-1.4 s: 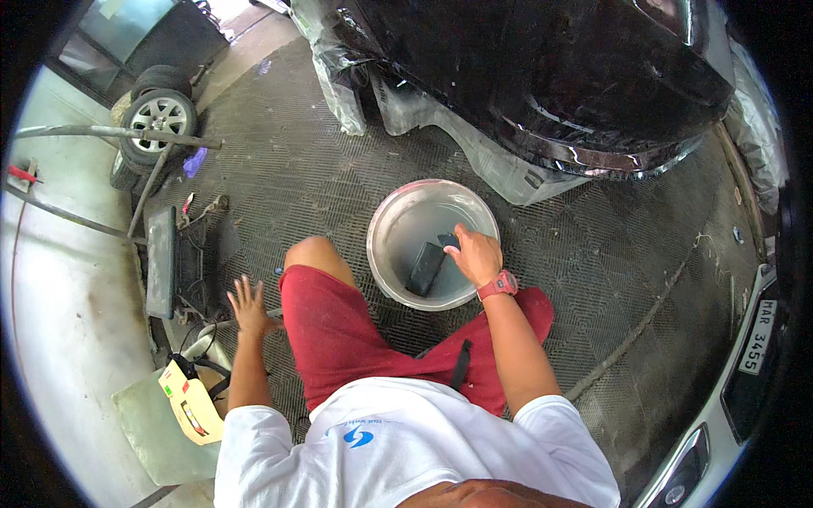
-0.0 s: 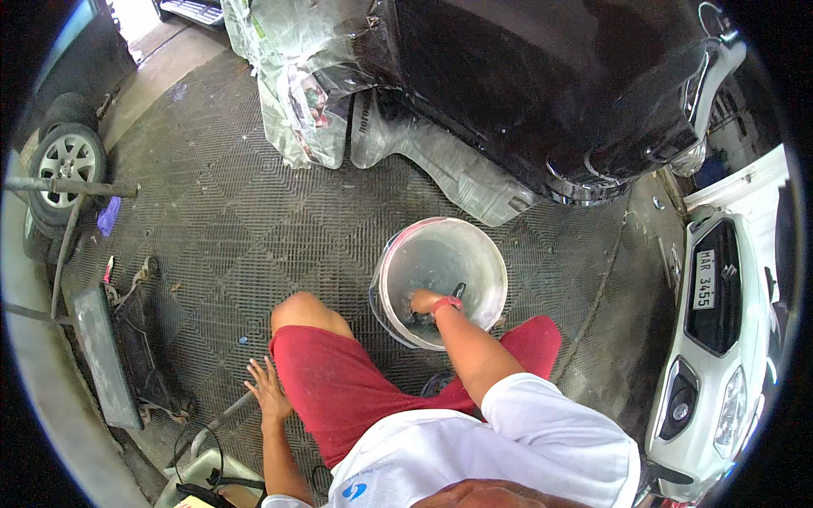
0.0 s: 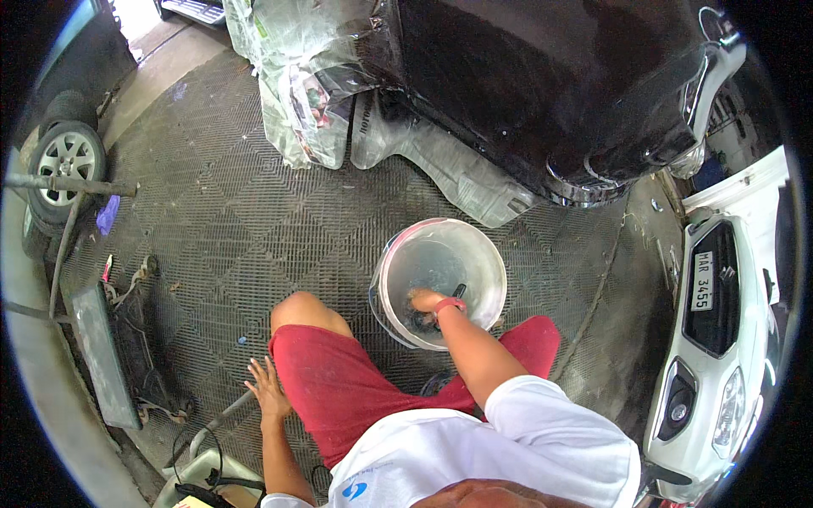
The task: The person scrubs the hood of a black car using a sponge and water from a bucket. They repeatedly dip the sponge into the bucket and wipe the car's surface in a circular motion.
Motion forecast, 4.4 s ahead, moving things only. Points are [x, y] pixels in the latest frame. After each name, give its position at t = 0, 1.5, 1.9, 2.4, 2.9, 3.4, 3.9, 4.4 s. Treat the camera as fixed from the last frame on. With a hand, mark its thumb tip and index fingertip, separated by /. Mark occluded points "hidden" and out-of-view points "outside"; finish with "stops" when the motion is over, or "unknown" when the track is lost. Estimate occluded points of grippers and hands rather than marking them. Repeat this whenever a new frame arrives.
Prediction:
black and yellow sponge: [420, 315] [503, 23] [477, 68] outside [464, 21] [479, 47] outside [442, 42]
left hand: [298, 391]/[262, 358] [266, 307]/[241, 288] [425, 258]/[414, 214] [424, 269]/[419, 218] stops
right hand: [415, 304]/[411, 303] [500, 56]/[472, 16] [479, 100]/[455, 69] [452, 26]/outside outside [488, 84]/[453, 54] [457, 36]/[426, 5] [458, 84]/[431, 54]

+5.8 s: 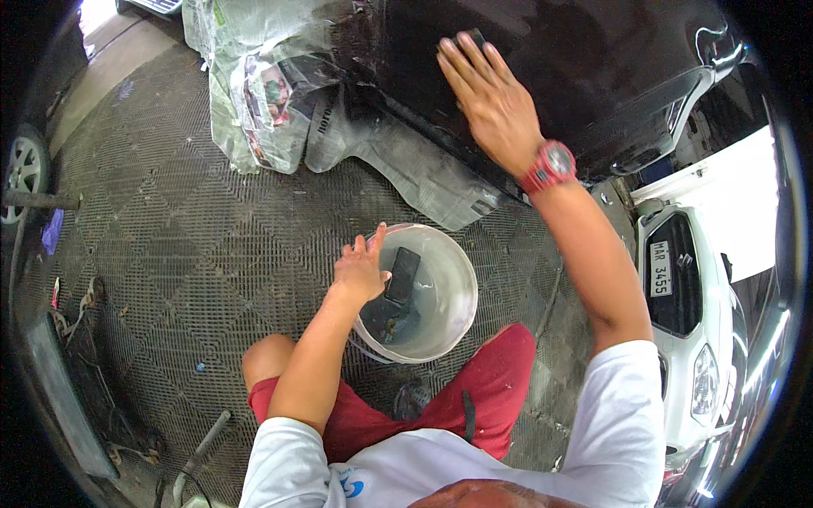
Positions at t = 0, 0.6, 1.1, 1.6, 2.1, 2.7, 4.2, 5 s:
black and yellow sponge: [467, 48] [516, 67] [439, 49] [409, 39] [397, 111] hidden hidden outside
left hand: [386, 276]/[379, 222] [385, 277]/[377, 222] [385, 276]/[377, 223] [387, 274]/[379, 223] [394, 256]/[375, 213] [403, 274]/[412, 247] [382, 303]/[380, 295] [460, 2]/outside
right hand: [473, 106]/[451, 67] [507, 108]/[492, 61] [444, 87]/[423, 52] [419, 68]/[396, 38] [403, 140]/[390, 113] [364, 285]/[365, 296] [640, 4]/outside [647, 2]/outside

